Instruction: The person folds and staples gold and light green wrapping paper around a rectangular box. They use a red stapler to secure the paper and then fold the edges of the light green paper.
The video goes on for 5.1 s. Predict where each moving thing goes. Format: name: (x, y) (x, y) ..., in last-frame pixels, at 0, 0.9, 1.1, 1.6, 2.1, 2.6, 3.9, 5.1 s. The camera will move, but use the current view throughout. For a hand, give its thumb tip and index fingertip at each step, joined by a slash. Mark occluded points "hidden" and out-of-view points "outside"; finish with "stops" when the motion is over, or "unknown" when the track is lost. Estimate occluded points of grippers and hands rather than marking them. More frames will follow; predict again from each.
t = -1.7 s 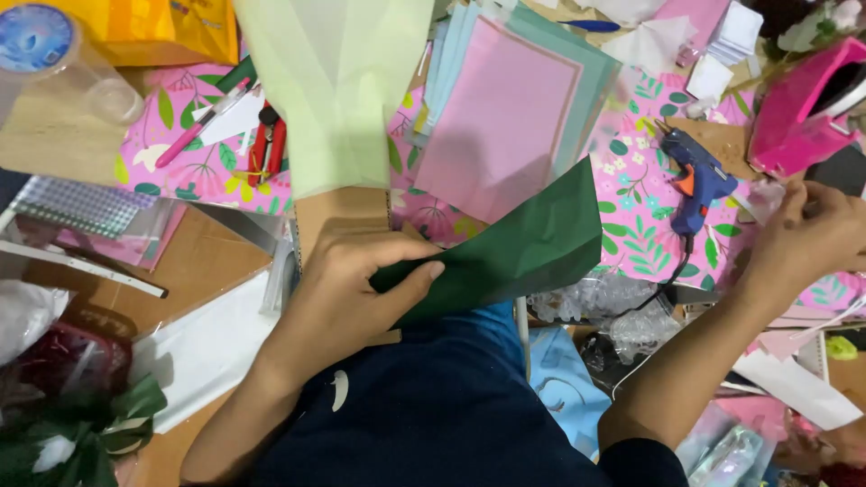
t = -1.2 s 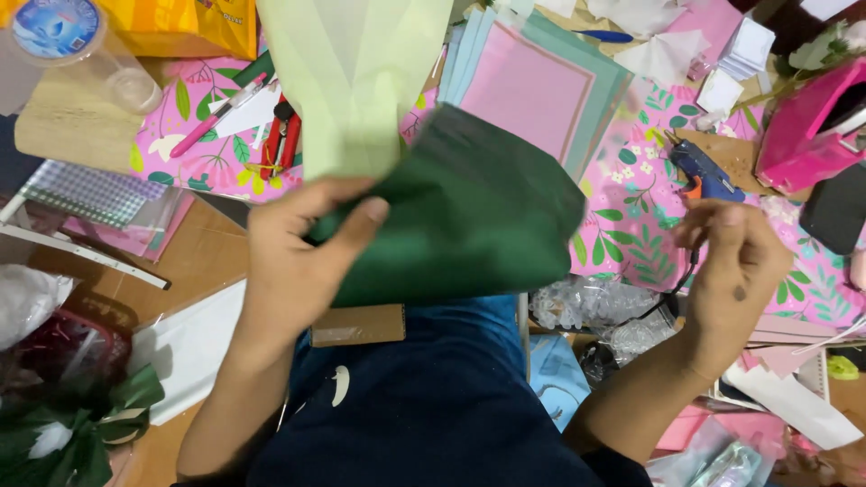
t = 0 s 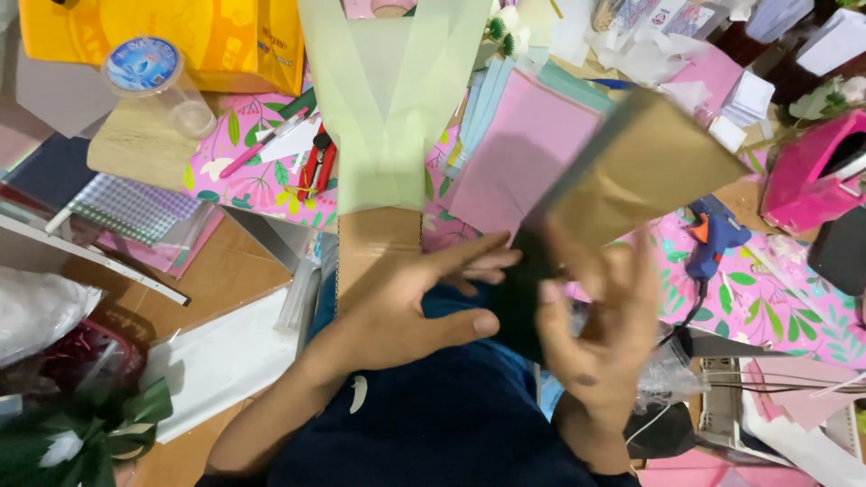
green and gold wrapping paper sheet: (602, 196) (525, 172) (519, 174) (456, 139) (444, 135) (444, 164) (421, 216) (472, 198)
left hand: (493, 322)/(503, 227) (437, 242)/(469, 285) (435, 248)/(467, 285) (430, 232)/(447, 269) (435, 249)/(460, 219) (463, 272)/(472, 240) (465, 270)/(468, 241) (437, 243)/(435, 224)
right hand: (544, 291)/(646, 227) (468, 278)/(483, 239) (468, 272)/(472, 240) (456, 272)/(465, 271) (481, 263)/(491, 258) (478, 263)/(501, 259) (478, 271)/(518, 234) (546, 283)/(521, 227)

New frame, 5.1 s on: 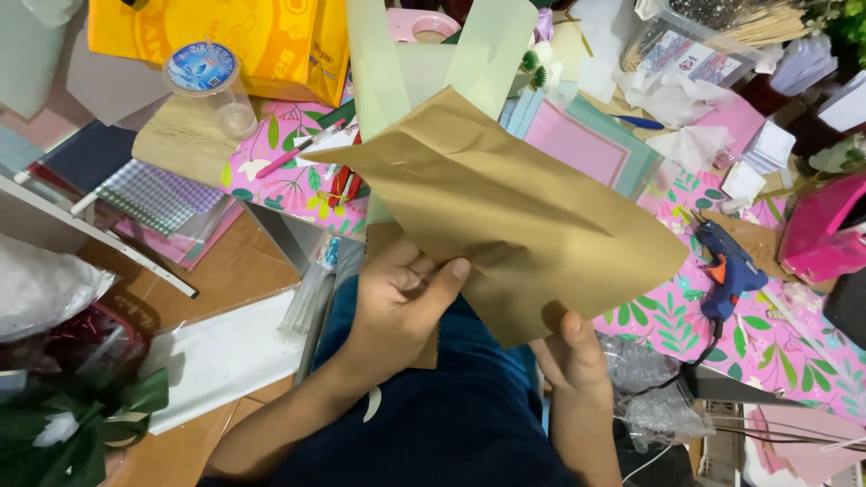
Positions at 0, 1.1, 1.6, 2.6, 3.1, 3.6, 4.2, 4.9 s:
green and gold wrapping paper sheet: (507, 216) (615, 275) (606, 248) (569, 223) (618, 255) (627, 262) (609, 255) (612, 247)
left hand: (476, 256)/(474, 238) (502, 297)/(510, 295) (503, 303)/(506, 301) (515, 326)/(507, 333) (518, 313)/(518, 299) (519, 312)/(518, 305) (537, 320)/(518, 296) (533, 305)/(511, 322)
right hand: (571, 305)/(547, 248) (584, 329)/(594, 274) (587, 328)/(595, 278) (614, 326)/(601, 295) (600, 328)/(606, 279) (598, 332)/(591, 301) (601, 322)/(611, 274) (602, 318)/(584, 278)

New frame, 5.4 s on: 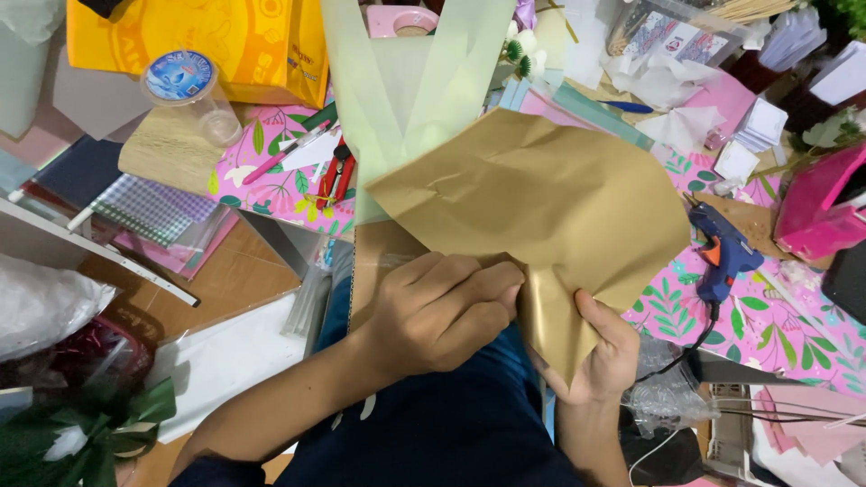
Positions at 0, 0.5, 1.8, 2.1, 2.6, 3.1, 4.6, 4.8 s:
green and gold wrapping paper sheet: (548, 216) (512, 211) (594, 215) (577, 185) (545, 193) (621, 225) (576, 234) (588, 247)
left hand: (512, 295)/(493, 312) (503, 294)/(473, 320) (506, 280)/(501, 284) (517, 292)/(507, 277) (518, 301)/(504, 300) (530, 294)/(521, 295) (551, 301)/(525, 303) (536, 327)/(525, 308)
right hand: (583, 295)/(552, 277) (562, 296)/(538, 267) (586, 306)/(566, 268) (582, 298)/(566, 251) (585, 288)/(567, 263) (605, 298)/(620, 269) (600, 278)/(587, 243) (619, 278)/(602, 248)

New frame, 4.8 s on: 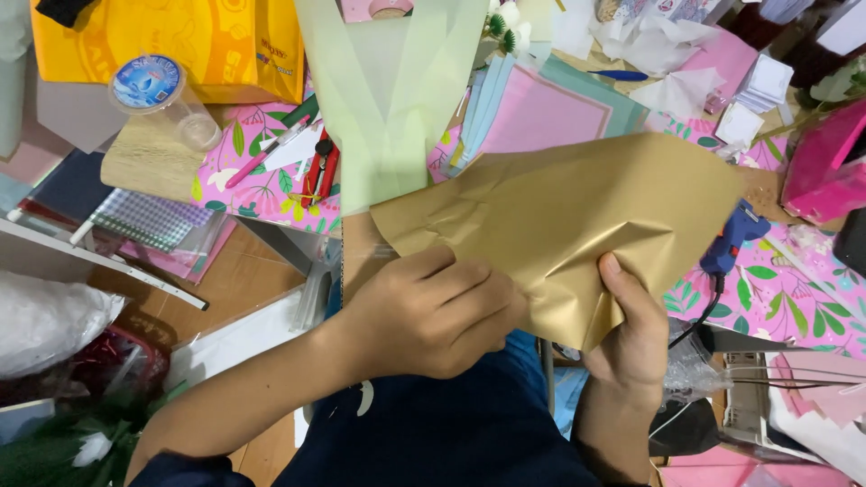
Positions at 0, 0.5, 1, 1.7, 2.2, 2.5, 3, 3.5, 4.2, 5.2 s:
green and gold wrapping paper sheet: (575, 230) (624, 219) (673, 170) (535, 162) (536, 172) (541, 173) stops
small strip of clear tape: hidden hidden hidden hidden (446, 338) (453, 339) (440, 276) (490, 268) (838, 231) hidden
left hand: (512, 322)/(504, 302) (445, 287)/(445, 300) (397, 279)/(389, 293) (416, 307)/(406, 310) (445, 331)/(435, 339) (451, 332)/(444, 339) (439, 279)/(435, 284) (488, 270)/(484, 274) (457, 265)/(462, 243) (376, 226)/(355, 206)
right hand: (608, 260)/(590, 230) (675, 251)/(699, 210) (613, 272)/(615, 181) (485, 194)/(515, 152) (487, 169)/(534, 149) (538, 135)/(555, 137) (559, 109)/(573, 91) (494, 271)/(492, 267) (850, 234)/(846, 233) (803, 232)/(813, 244)

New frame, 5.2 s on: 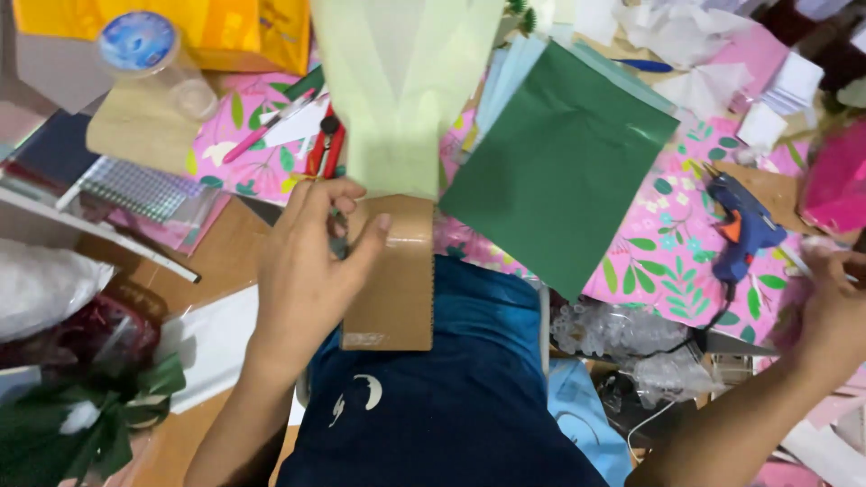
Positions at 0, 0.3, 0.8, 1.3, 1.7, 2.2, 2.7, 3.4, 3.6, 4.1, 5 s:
crumpled wad of clear tape: (816, 250) (822, 245) (844, 255) (607, 291) (536, 293) hidden hidden hidden hidden hidden (211, 252)
left hand: (380, 222)/(359, 198) (378, 218)/(345, 181) (375, 219)/(351, 190) (553, 342)/(561, 295) (518, 298)/(518, 292) (469, 289)/(490, 309) (496, 421)/(484, 219) (399, 359)/(404, 331) (366, 352)/(356, 345) (63, 302)/(155, 278) (199, 266)/(207, 266)
right hand: (815, 248)/(824, 261) (837, 252)/(847, 260) (855, 255)/(860, 258) (624, 309)/(629, 299) (566, 312)/(580, 301) (632, 339)/(584, 313) (549, 347)/(503, 226) (360, 365)/(388, 361) (388, 341)/(429, 361) (384, 367)/(432, 394) (455, 363)/(448, 354)

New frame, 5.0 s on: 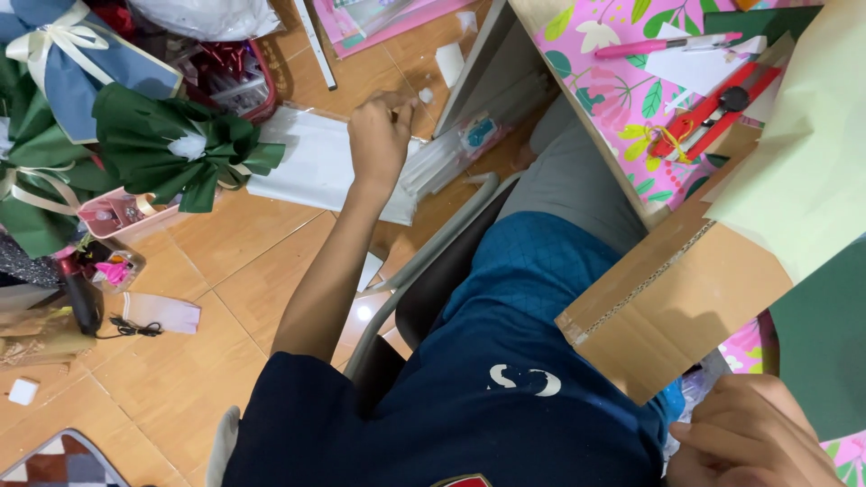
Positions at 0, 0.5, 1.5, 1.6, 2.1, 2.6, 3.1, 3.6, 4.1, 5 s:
purple rose bouquet with cardboard box base and light green wrap: (798, 183) (798, 183) outside outside outside outside outside outside outside outside
red utility knife: (713, 116) (713, 116) (713, 116) (713, 116) (713, 116) (713, 116) (767, 107) (822, 347) (842, 460) (843, 458)
left hand: (410, 101)/(415, 106) (490, 69)/(489, 137) (791, 422)/(833, 301) outside outside (847, 191)/outside (791, 131)/(824, 79) (825, 401)/outside outside outside
right hand: (716, 463)/(673, 423) (801, 437)/(734, 396) outside outside outside outside outside outside outside outside

